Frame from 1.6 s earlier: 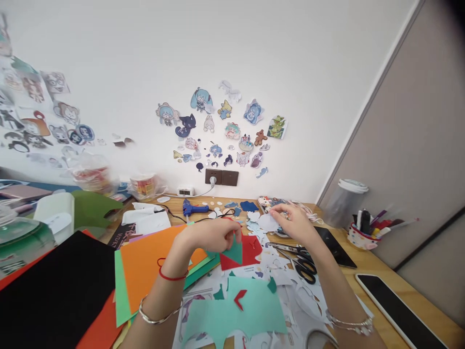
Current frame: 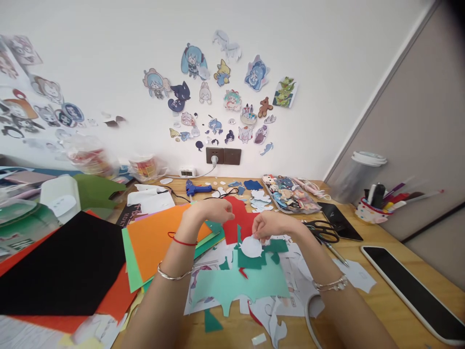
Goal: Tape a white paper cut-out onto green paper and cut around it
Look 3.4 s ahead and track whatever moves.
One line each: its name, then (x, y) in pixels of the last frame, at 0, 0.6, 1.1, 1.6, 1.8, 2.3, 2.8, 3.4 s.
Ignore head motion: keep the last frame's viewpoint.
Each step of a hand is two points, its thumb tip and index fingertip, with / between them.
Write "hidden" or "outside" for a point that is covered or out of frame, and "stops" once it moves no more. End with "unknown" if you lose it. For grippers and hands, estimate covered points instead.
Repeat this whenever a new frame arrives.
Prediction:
white paper cut-out: (251, 247) (253, 262) (262, 280) (269, 278) (268, 279) (266, 278) (267, 271) (265, 271)
dark green paper scrap: (257, 258) (257, 258) (247, 257) (252, 258) (251, 257) (251, 249) (253, 220) (218, 214)
left hand: (233, 220)/(229, 219) (243, 233)/(240, 230) (248, 234)/(245, 230) (254, 225)/(250, 218) (254, 224)/(249, 217) (254, 218)/(251, 213) (242, 191)/(240, 190) (217, 175)/(218, 175)
right hand: (257, 237)/(257, 240) (256, 255)/(260, 254) (271, 274)/(271, 267) (278, 270)/(280, 265) (277, 272)/(279, 268) (278, 273)/(279, 268) (285, 275)/(279, 262) (281, 276)/(276, 262)

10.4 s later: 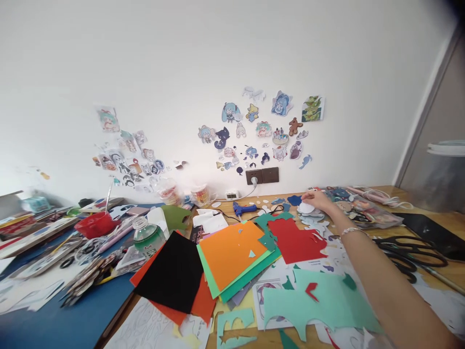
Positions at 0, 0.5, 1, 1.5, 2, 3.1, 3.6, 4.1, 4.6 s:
white paper cut-out: (306, 207) (337, 284) (335, 283) (335, 283) (335, 283) hidden hidden hidden (323, 280)
green paper sheet: (248, 276) (248, 276) (258, 244) (264, 250) (257, 241) (306, 260) (292, 227) (311, 266) (354, 328)
stack of colored sheets with orange top: (232, 252) (233, 247) (233, 236) (236, 239) (239, 235) (237, 244) (237, 257) stops
right hand: (299, 199)/(299, 198) (321, 269)/(313, 268) (248, 249)/(243, 263) (247, 252)/(247, 267) (251, 242)/(243, 254) (335, 270)/(321, 264) (337, 291)/(322, 262) (339, 250)/(338, 250) (314, 259)/(308, 256)

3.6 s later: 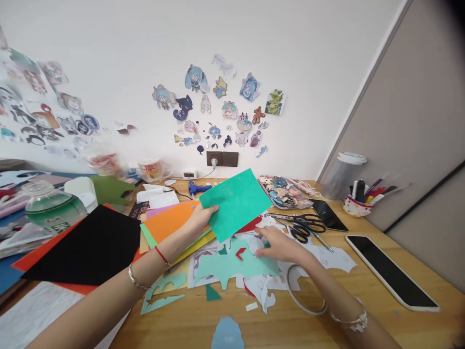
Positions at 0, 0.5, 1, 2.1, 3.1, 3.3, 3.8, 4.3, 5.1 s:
white paper cut-out: hidden hidden (247, 243) (252, 262) (249, 259) (249, 257) (254, 259) (251, 259) (249, 245)
green paper sheet: (235, 204) (242, 235) (261, 275) stops
thin white tape roll: (306, 289) (306, 289) (306, 289) (353, 242) (244, 235) (252, 229) (253, 232) (252, 237) (252, 231)
left hand: (222, 201)/(222, 197) (222, 228)/(224, 221) (242, 252)/(242, 237) (244, 267)/(256, 265) (235, 239)/(237, 237) (246, 254)/(246, 240) (255, 268)/(254, 249) (255, 270)/(251, 244) (240, 246)/(245, 258)
right hand: (256, 252)/(253, 232) (266, 222)/(266, 223) (245, 228)/(242, 227) (359, 267)/(357, 270) (251, 250)/(248, 242) (256, 240)/(254, 233) (255, 240)/(254, 233) (254, 247)/(251, 236) (261, 238)/(262, 225)

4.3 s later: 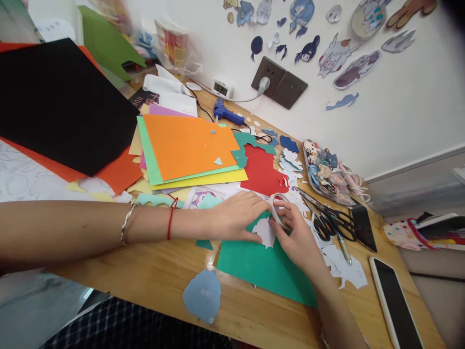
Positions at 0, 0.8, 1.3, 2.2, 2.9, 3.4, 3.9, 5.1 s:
white paper cut-out: (264, 232) (281, 223) (283, 231) (266, 236) (266, 236) (266, 236) (266, 236) (269, 244)
thin white tape roll: (280, 210) (290, 205) (287, 208) (276, 210) (282, 211) (288, 221) (289, 214) (295, 221)
left hand: (263, 244)/(271, 215) (266, 216)/(264, 233) (254, 206)/(265, 208) (269, 215)/(278, 207) (268, 203)/(271, 197) (267, 222)/(268, 217) (253, 224)/(263, 227) (253, 239)/(254, 244)
right hand: (271, 219)/(273, 205) (294, 219)/(309, 206) (292, 226)/(293, 235) (278, 221)/(280, 209) (279, 226)/(283, 214) (280, 228)/(277, 227) (277, 223)/(276, 230) (270, 231)/(276, 230)

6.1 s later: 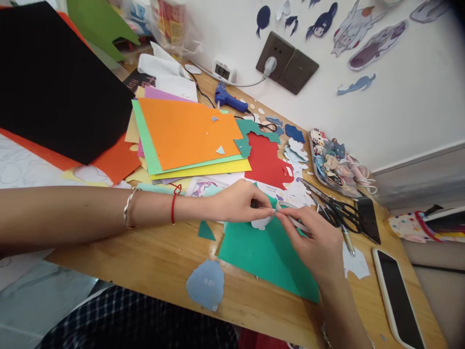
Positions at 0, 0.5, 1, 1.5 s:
white paper cut-out: (262, 219) (265, 227) (272, 224) (273, 195)
thin white tape roll: (294, 215) (300, 213) (303, 213) (317, 222)
left hand: (273, 212)/(267, 220) (280, 216)/(279, 223) (280, 208)/(281, 214) (270, 189)/(266, 182)
right hand: (281, 216)/(280, 213) (286, 222)/(286, 220) (303, 224)/(306, 223) (318, 213)/(317, 206)

